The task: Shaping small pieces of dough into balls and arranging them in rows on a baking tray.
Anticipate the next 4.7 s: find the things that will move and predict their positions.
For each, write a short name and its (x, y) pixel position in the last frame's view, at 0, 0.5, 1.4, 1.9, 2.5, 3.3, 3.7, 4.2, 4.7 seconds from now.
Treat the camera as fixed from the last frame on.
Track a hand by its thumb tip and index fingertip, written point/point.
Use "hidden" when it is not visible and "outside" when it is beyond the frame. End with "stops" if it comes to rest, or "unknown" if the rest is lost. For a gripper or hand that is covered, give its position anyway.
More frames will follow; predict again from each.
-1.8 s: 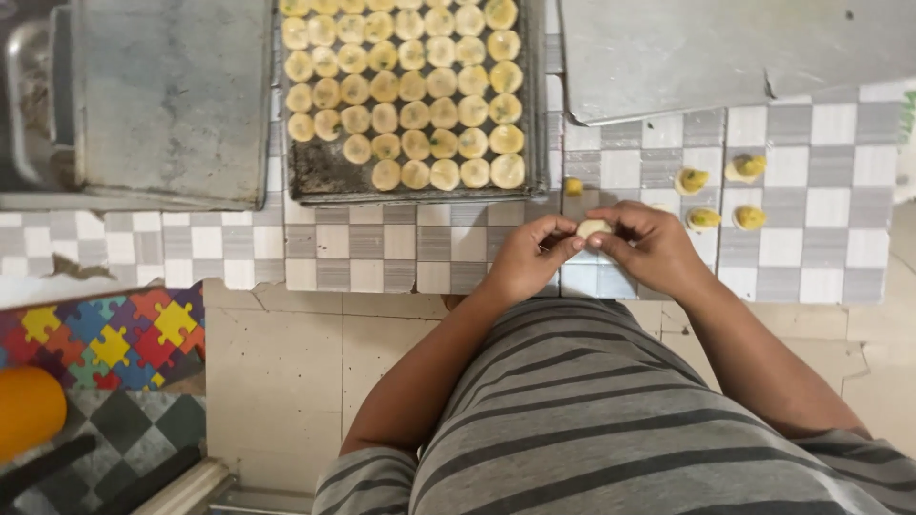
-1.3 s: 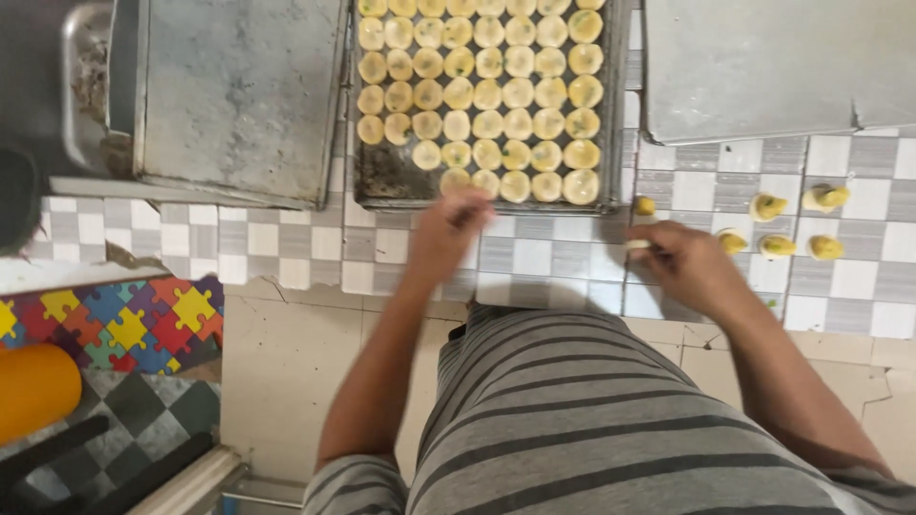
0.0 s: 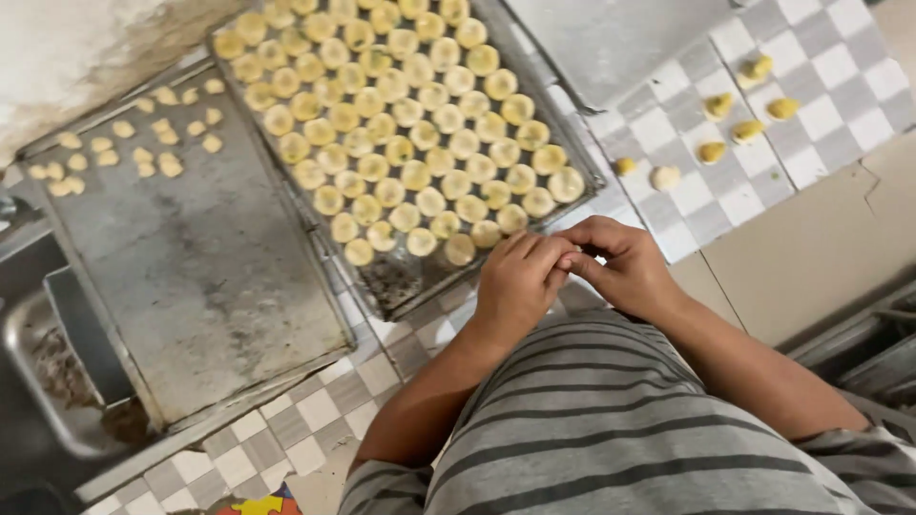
pale round dough piece: (664, 177) (664, 177) (664, 177) (664, 177) (701, 192) (731, 198) (800, 139) (845, 114) (820, 111)
left hand: (568, 257)/(570, 253) (633, 231)/(635, 230) (634, 235)/(628, 229) (617, 245)/(613, 242) (617, 242)/(612, 229) (733, 210)/(728, 186) (802, 151)/(779, 130) (853, 129)/(831, 108) (837, 115)/(799, 92)
right hand: (555, 261)/(555, 240) (704, 197)/(697, 186) (712, 167)/(717, 150) (683, 132)/(697, 102) (718, 196)/(702, 185) (727, 207)/(727, 189) (784, 154)/(783, 129) (835, 129)/(818, 95) (833, 109)/(831, 105)

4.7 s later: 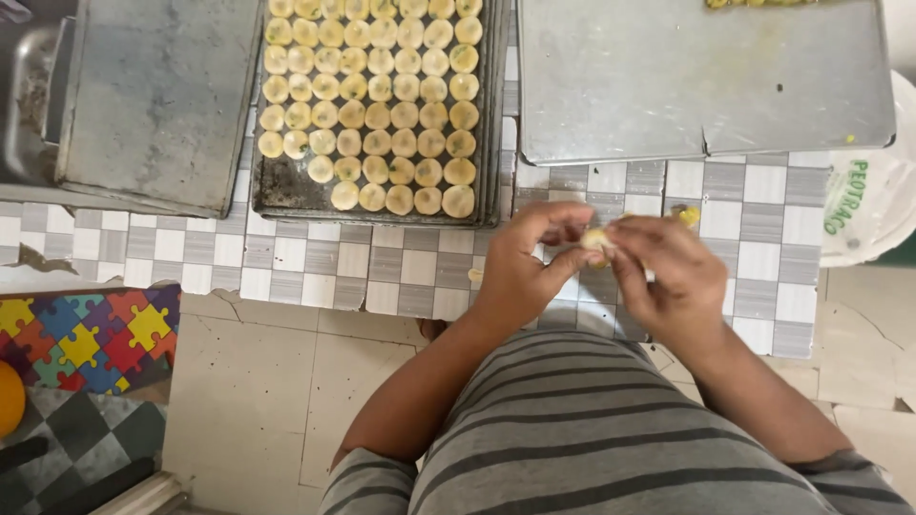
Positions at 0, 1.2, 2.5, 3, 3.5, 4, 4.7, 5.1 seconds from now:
pale round dough piece: (594, 239) (607, 268) (601, 256) (578, 242) (597, 223) (593, 230) (587, 248) (566, 243)
left hand: (604, 251)/(591, 213) (597, 279)/(604, 248) (593, 264)/(592, 236) (585, 249)/(577, 220) (577, 270)/(578, 216) (570, 246)/(574, 207) (581, 250)/(586, 230) (562, 242)/(574, 238)
right hand: (611, 247)/(606, 240) (615, 272)/(622, 248) (607, 262)/(613, 241) (610, 250)/(587, 241) (614, 221)/(611, 216) (596, 232)/(598, 223) (591, 248)/(589, 232) (577, 246)/(573, 233)

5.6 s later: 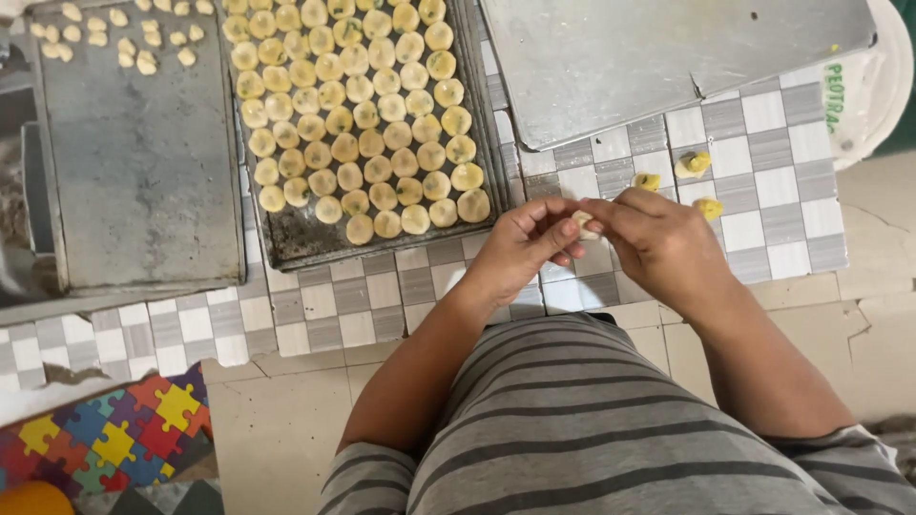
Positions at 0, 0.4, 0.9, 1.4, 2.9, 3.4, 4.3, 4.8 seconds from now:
pale round dough piece: (585, 225) (573, 222) (592, 222) hidden (578, 228) (581, 230) (476, 239) (275, 235)
left hand: (579, 220)/(586, 207) (567, 216)/(581, 219) (541, 217)/(559, 224) (498, 255)/(507, 253) (494, 263)/(496, 251) (496, 265)/(494, 249) (403, 290)/(406, 274) (264, 284)/(250, 266)
right hand: (595, 221)/(585, 211) (582, 228)/(581, 217) (588, 230)/(600, 216) (586, 241)/(580, 226) (588, 235)/(585, 229) (592, 231)/(592, 202) (479, 244)/(469, 234) (338, 244)/(325, 243)

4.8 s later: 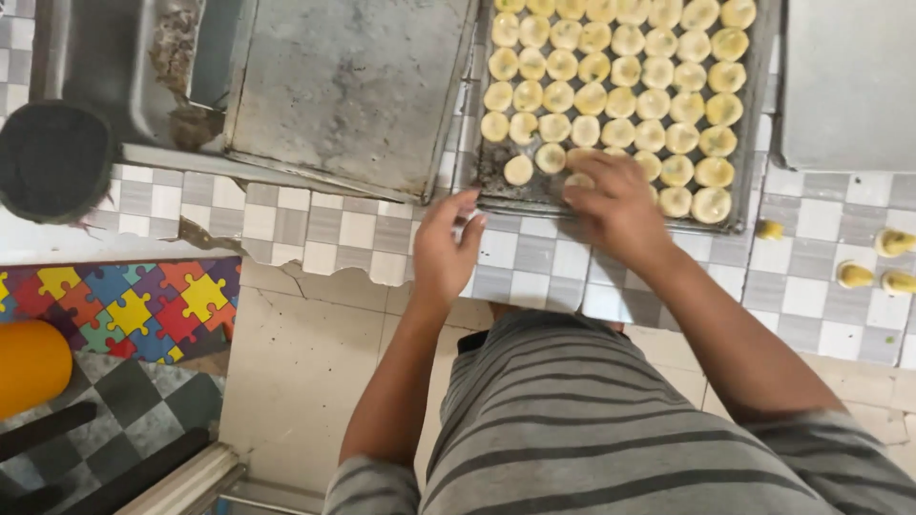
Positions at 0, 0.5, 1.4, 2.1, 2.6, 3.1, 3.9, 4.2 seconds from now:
pale round dough piece: (518, 170) (526, 172) (551, 185) stops
small yellow filling lump: (769, 229) (769, 229) (769, 229) (769, 229) (769, 229) (760, 228) (779, 263) (779, 263)
left hand: (484, 218)/(476, 194) (531, 185)/(520, 173) (554, 203)/(537, 185) (509, 231)/(491, 197) (545, 207)/(544, 185) (663, 247)/(661, 221) (702, 295)/(701, 287) (732, 297)/(734, 278)
right hand: (573, 201)/(562, 197) (620, 245)/(615, 230) (624, 259)/(624, 239) (524, 236)/(542, 182) (638, 261)/(667, 209) (739, 245)/(760, 207) (797, 285)/(807, 257) outside

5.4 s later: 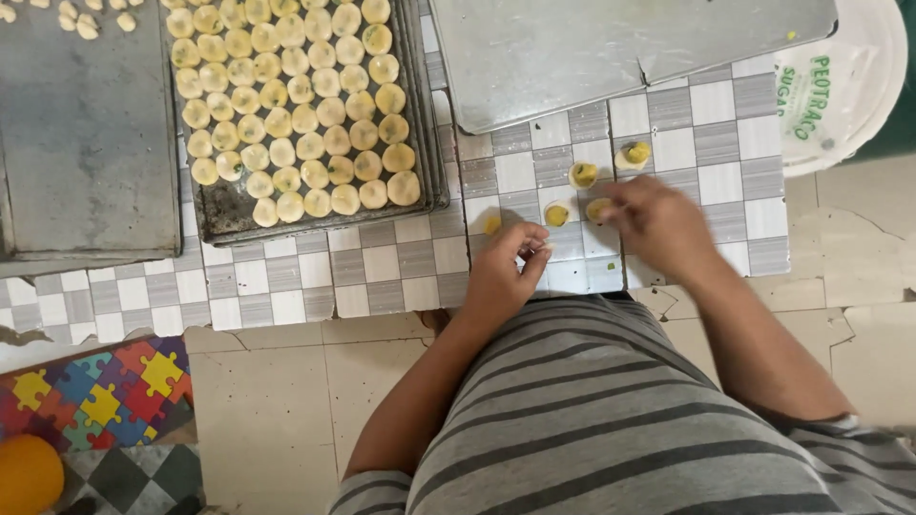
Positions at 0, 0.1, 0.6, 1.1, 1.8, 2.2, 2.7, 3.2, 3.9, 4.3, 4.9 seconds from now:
dough piece with yellow filling: (645, 202) (645, 202) (640, 205) (641, 214) (671, 219) (652, 222) (634, 222) (640, 224) (634, 207) (619, 213) (600, 231)
left hand: (549, 251)/(548, 235) (548, 248)/(546, 232) (553, 247)/(553, 231) (600, 234)/(610, 206) (656, 227)/(650, 206) (658, 249)/(648, 197) (646, 247)/(633, 211) (625, 239)/(635, 207) (621, 252)/(623, 198) (599, 231)/(595, 182) (577, 222)/(590, 210)
right hand: (606, 212)/(598, 193) (672, 179)/(664, 163) (646, 214)/(651, 193) (639, 230)/(649, 208) (658, 237)/(667, 205) (649, 237)/(661, 209) (641, 220)/(646, 214) (647, 218)/(659, 201) (653, 197)/(643, 192) (638, 214)/(630, 208) (599, 247)/(611, 210)

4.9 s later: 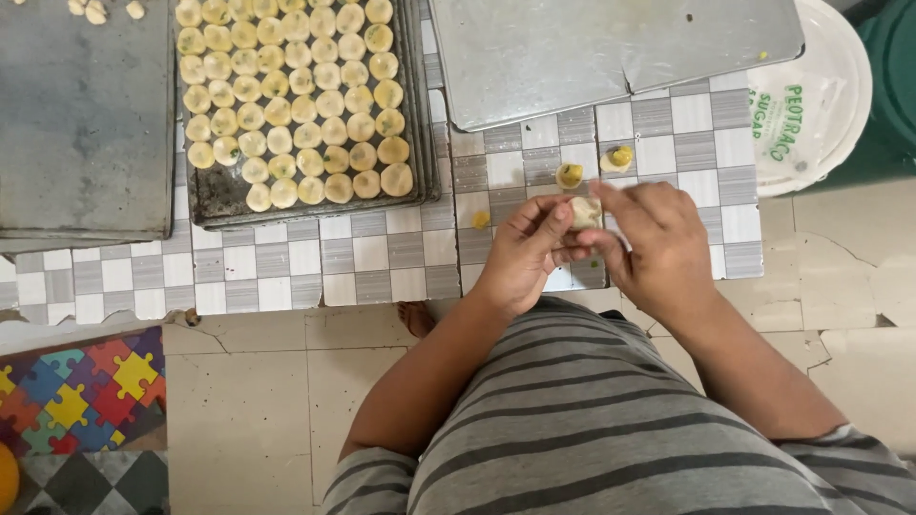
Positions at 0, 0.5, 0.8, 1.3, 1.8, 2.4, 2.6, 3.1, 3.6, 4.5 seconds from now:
dough piece with yellow filling: (584, 213) (575, 215) (587, 209) (638, 207) stops
left hand: (563, 209)/(576, 199) (566, 207)/(577, 219) (580, 203)/(585, 216) (544, 215)/(547, 210) (536, 216)/(533, 205) (535, 216)/(532, 204) (534, 219)/(529, 206) (532, 219)/(526, 204) (524, 221)/(524, 208) (524, 214)/(519, 198)
right hand: (583, 226)/(595, 192) (568, 231)/(570, 201) (584, 224)/(592, 201) (635, 215)/(659, 210) (642, 218)/(641, 204) (638, 218)/(642, 199) (639, 225)/(648, 185) (658, 155)/(680, 123) (645, 176)/(659, 114) (639, 213)/(642, 190)

